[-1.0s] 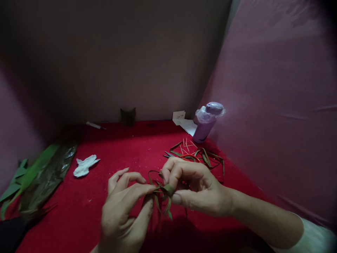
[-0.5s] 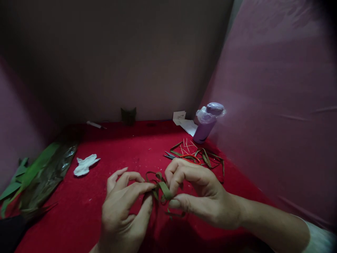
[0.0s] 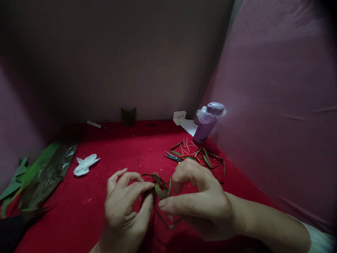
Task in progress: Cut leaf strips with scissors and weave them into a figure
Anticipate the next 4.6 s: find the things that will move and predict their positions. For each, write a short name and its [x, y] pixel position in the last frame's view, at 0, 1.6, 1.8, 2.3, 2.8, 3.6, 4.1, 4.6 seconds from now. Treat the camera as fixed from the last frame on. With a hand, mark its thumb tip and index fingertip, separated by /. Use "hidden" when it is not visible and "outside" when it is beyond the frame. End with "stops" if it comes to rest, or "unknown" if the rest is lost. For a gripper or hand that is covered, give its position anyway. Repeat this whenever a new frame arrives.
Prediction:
woven green leaf strips: [161, 190] [162, 197] [157, 196] [156, 198] [164, 204] [164, 204] [163, 193] [162, 193]
left hand: [149, 189]/[155, 189] [145, 200]/[160, 198] [149, 199]/[154, 192] [144, 198]/[156, 194] [146, 206]/[157, 208] [150, 202]/[159, 211] [158, 194]/[164, 186] [162, 183]/[163, 195]
right hand: [178, 203]/[165, 210] [175, 193]/[167, 186] [177, 188]/[170, 179] [181, 174]/[176, 169] [181, 204]/[178, 193] [178, 200]/[175, 200] [176, 193]/[169, 193] [168, 189]/[171, 194]

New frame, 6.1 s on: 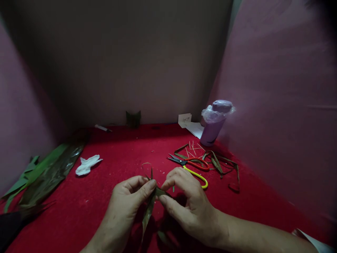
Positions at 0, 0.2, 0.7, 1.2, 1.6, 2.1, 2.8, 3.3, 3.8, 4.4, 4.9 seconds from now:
woven green leaf strips: [156, 193] [156, 192] [158, 195] [159, 194] [161, 196] [161, 196] [161, 194] [161, 195] [155, 188] stops
left hand: [158, 183]/[153, 195] [158, 184]/[153, 192] [159, 186]/[155, 196] [159, 186]/[156, 195] [162, 186]/[159, 195] [164, 187]/[159, 197] [162, 190]/[163, 191] [162, 187]/[163, 195] [155, 181]/[156, 186] [157, 183]/[157, 189] [154, 181]/[154, 188]
right hand: [164, 196]/[167, 196] [164, 194]/[170, 200] [168, 197]/[173, 204] [163, 189]/[166, 195] [164, 191]/[166, 200] [165, 195]/[171, 204] [166, 193]/[172, 201] [168, 195]/[173, 202] [166, 195]/[165, 195] [167, 193]/[170, 201] [167, 195]/[171, 201]

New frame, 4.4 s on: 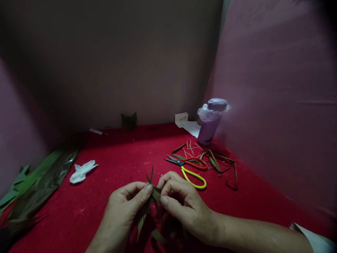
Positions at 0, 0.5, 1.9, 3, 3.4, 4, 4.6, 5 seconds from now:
woven green leaf strips: [154, 193] [151, 192] [159, 193] [157, 193] [157, 192] [148, 186] [157, 192] [155, 192]
left hand: [154, 188]/[155, 194] [151, 187]/[152, 193] [163, 198]/[163, 193] [161, 197]/[161, 197] [159, 191]/[159, 199] [151, 184]/[151, 190] [157, 192]/[158, 203] [158, 194]/[160, 203]
right hand: [164, 198]/[168, 206] [165, 201]/[169, 207] [162, 190]/[164, 198] [160, 190]/[168, 196] [159, 189]/[168, 194] [180, 174]/[184, 177] [162, 180]/[168, 183] [164, 189]/[159, 191]

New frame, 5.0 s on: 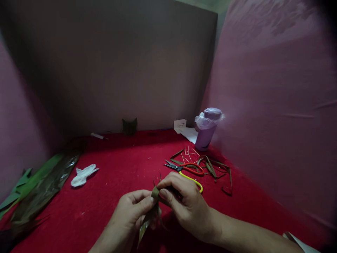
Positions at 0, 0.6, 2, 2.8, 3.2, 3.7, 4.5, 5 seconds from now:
woven green leaf strips: [155, 195] [157, 191] [150, 189] [149, 193] [147, 192] [147, 191] [150, 193] [150, 195]
left hand: [158, 196]/[160, 205] [159, 194]/[157, 202] [153, 191]/[152, 198] [149, 192]/[149, 200] [147, 191]/[147, 198] [149, 192]/[150, 195] [149, 191]/[149, 198] [154, 192]/[150, 201]
right hand: [163, 192]/[158, 193] [161, 197]/[159, 197] [172, 170]/[168, 171] [155, 182]/[154, 188] [154, 190]/[149, 192] [150, 186]/[149, 192] [151, 185]/[152, 188] [148, 184]/[154, 185]

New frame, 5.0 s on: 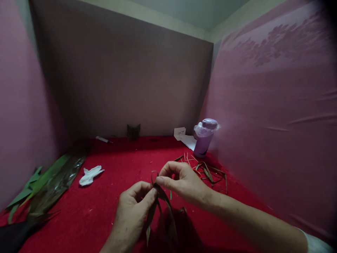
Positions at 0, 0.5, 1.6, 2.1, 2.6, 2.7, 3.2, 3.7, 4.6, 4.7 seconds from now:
left hand: [161, 187]/[157, 195] [164, 191]/[163, 191] [165, 192]/[169, 188] [164, 192]/[164, 192] [157, 193]/[160, 194] [154, 194]/[158, 197] [156, 189]/[157, 185] [158, 189]/[158, 185] [159, 188]/[159, 192] [160, 189]/[160, 193]
right hand: [157, 180]/[161, 182] [161, 181]/[163, 183] [170, 178]/[172, 179] [165, 171]/[167, 172] [157, 184]/[159, 185] [155, 184]/[159, 186] [156, 180]/[156, 186] [158, 181]/[158, 188] [164, 177]/[165, 181] [166, 172]/[162, 174]

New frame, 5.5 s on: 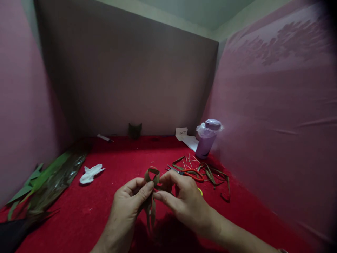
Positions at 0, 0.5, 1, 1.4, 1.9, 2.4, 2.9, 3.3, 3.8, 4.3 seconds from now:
woven green leaf strips: [152, 186] [153, 185] [152, 185] [156, 186] [160, 187] [160, 195] [155, 201] [158, 203] [154, 197] [154, 200]
left hand: [154, 184]/[156, 188] [158, 188]/[155, 188] [156, 188]/[152, 182] [158, 188]/[155, 183] [162, 190]/[162, 193] [161, 186]/[162, 187] [155, 182]/[153, 193] [162, 190]/[158, 187] [158, 186]/[155, 189] [158, 186]/[158, 193]
right hand: [157, 192]/[159, 186] [163, 187]/[161, 191] [168, 209]/[171, 208] [161, 189]/[159, 186] [162, 187]/[167, 189] [165, 197]/[168, 199] [162, 203]/[164, 203] [158, 194]/[164, 197] [159, 196]/[167, 200] [155, 197]/[163, 203]

